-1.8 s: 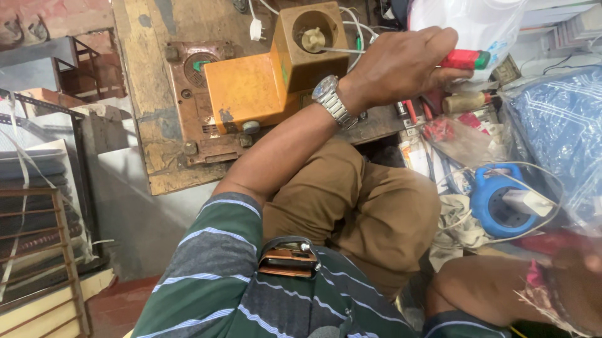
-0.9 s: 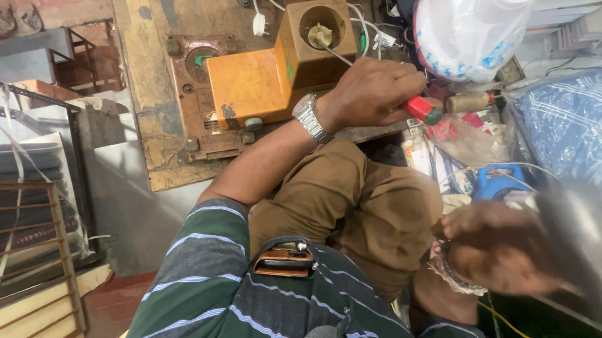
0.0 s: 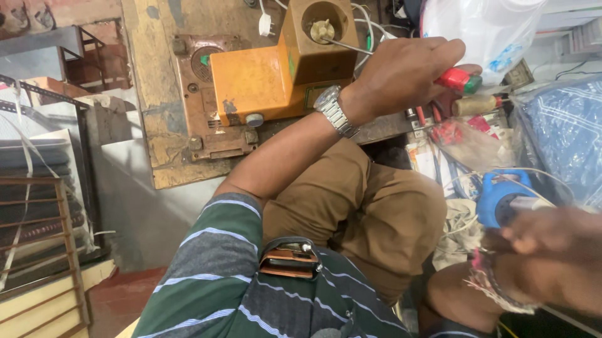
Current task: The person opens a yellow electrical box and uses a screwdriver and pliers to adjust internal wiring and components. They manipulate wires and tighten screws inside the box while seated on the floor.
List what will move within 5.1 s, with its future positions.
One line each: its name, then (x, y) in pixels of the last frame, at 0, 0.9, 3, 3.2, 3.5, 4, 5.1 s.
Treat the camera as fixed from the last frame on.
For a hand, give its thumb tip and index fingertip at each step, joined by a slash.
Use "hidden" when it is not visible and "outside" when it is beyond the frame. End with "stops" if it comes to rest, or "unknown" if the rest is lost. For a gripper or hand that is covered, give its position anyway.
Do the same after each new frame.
red-handled screwdriver with green cap: (444, 75) (442, 73) hidden hidden hidden hidden outside
wooden-handled hammer: (508, 239) hidden (383, 91) hidden hidden hidden hidden
right hand: (572, 244)/(557, 203) (576, 235)/(552, 213) (384, 98)/(397, 83) (366, 63)/(382, 39) (317, 55)/outside (316, 53)/outside (315, 61)/outside

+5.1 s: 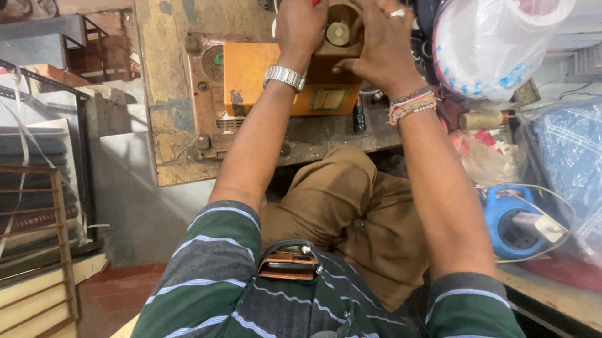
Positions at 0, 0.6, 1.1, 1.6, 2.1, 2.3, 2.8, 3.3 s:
red-handled screwdriver with green cap: (314, 3) (318, 9) (316, 34) (317, 28) (318, 26) (318, 24) (313, 11) (259, 124)
cream plastic coupler: (338, 34) (343, 43) (344, 64) (344, 64) (343, 66) (368, 27) (404, 68) (293, 139)
left hand: outside/(312, 1) (326, 3)/(315, 0) (326, 29)/(319, 23) (330, 24)/(323, 17) (329, 21)/(322, 17) (327, 19)/(321, 16) (323, 7)/(309, 1) (285, 126)/(281, 135)
right hand: (335, 69)/outside (337, 52)/(371, 1) (359, 52)/(374, 43) (376, 50)/(379, 32) (357, 63)/(350, 43) (377, 42)/(382, 22) (409, 80)/(426, 68) (306, 153)/(298, 145)

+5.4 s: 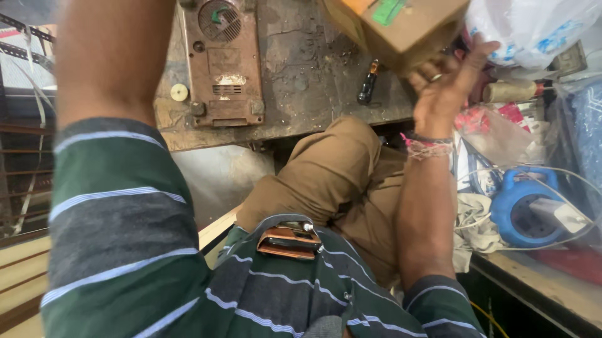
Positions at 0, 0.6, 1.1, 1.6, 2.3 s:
yellow appliance housing: hidden hidden (317, 42) (312, 64) (298, 67)
red-handled screwdriver with green cap: hidden hidden (288, 93) (285, 154) (219, 87)
wooden-handled hammer: (415, 77) (415, 77) (415, 77) (423, 56) (424, 52)
black-handled screwdriver: (369, 81) (378, 50) (378, 58) (443, 52) (443, 52)
right hand: (485, 51)/(463, 30) (356, 65)/(370, 46) (355, 80)/(380, 55) (404, 79)/(407, 64) (395, 79)/(399, 64)

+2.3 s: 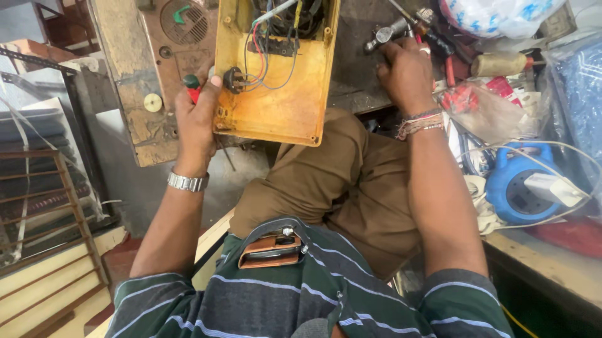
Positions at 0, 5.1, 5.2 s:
yellow appliance housing: (276, 66) (312, 38) (318, 44)
red-handled screwdriver with green cap: (197, 96) hidden (246, 34)
right hand: (381, 66)/(383, 50) (376, 15)/(377, 12) (390, 16)/(383, 14)

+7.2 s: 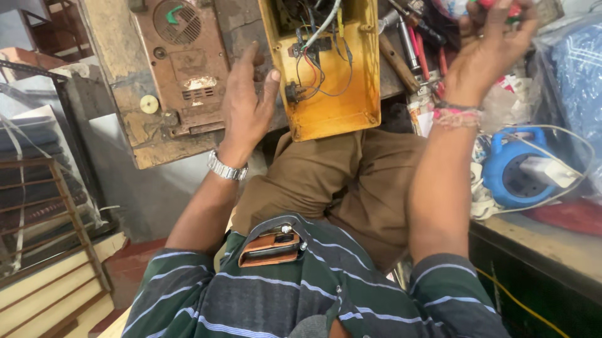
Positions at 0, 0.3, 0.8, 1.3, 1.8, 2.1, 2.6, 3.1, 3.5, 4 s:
red-handled screwdriver with green cap: (489, 5) (502, 15) (395, 34) (395, 34) (395, 34) (395, 34) (395, 34) (395, 34) (395, 34) hidden
black-handled screwdriver: (420, 24) (420, 24) (420, 24) (420, 24) (420, 24) (420, 24) (424, 23) (453, 11) (486, 19) (465, 23)
left hand: (274, 74)/(254, 44) (283, 76)/(274, 54) (284, 79)/(274, 56) (288, 81)/(276, 56) (286, 80)/(276, 55) (287, 79)/(277, 53) (286, 79)/(275, 53) (290, 81)/(278, 55) (288, 81)/(278, 56) (281, 65)/(274, 41)
right hand: (512, 4)/(524, 1) (507, 9)/(523, 11) (414, 51)/(413, 39) (350, 78)/(353, 71) (354, 92)/(351, 88) (450, 22)/(451, 16) (430, 38)/(433, 23) (451, 23)/outside (510, 18)/(548, 11) (465, 14)/(521, 3)

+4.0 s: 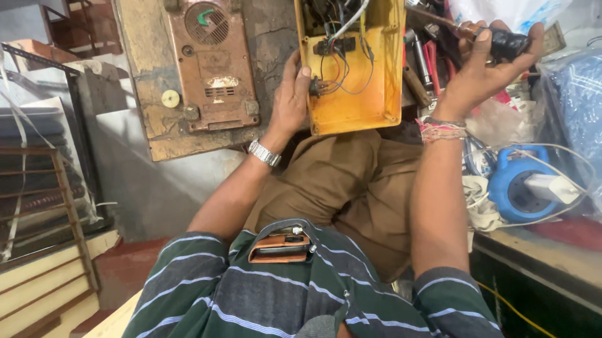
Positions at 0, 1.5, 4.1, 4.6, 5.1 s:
yellow appliance housing: (351, 58) (357, 39) (321, 57) (343, 79) (336, 73)
black-handled screwdriver: (491, 40) outside hidden (475, 55) (461, 50)
left hand: (305, 71)/(299, 48) (326, 104)/(313, 74) (268, 70)/(276, 25) (284, 67)/(299, 29) (275, 62)/(291, 27)
right hand: (485, 34)/(540, 26) outside unknown

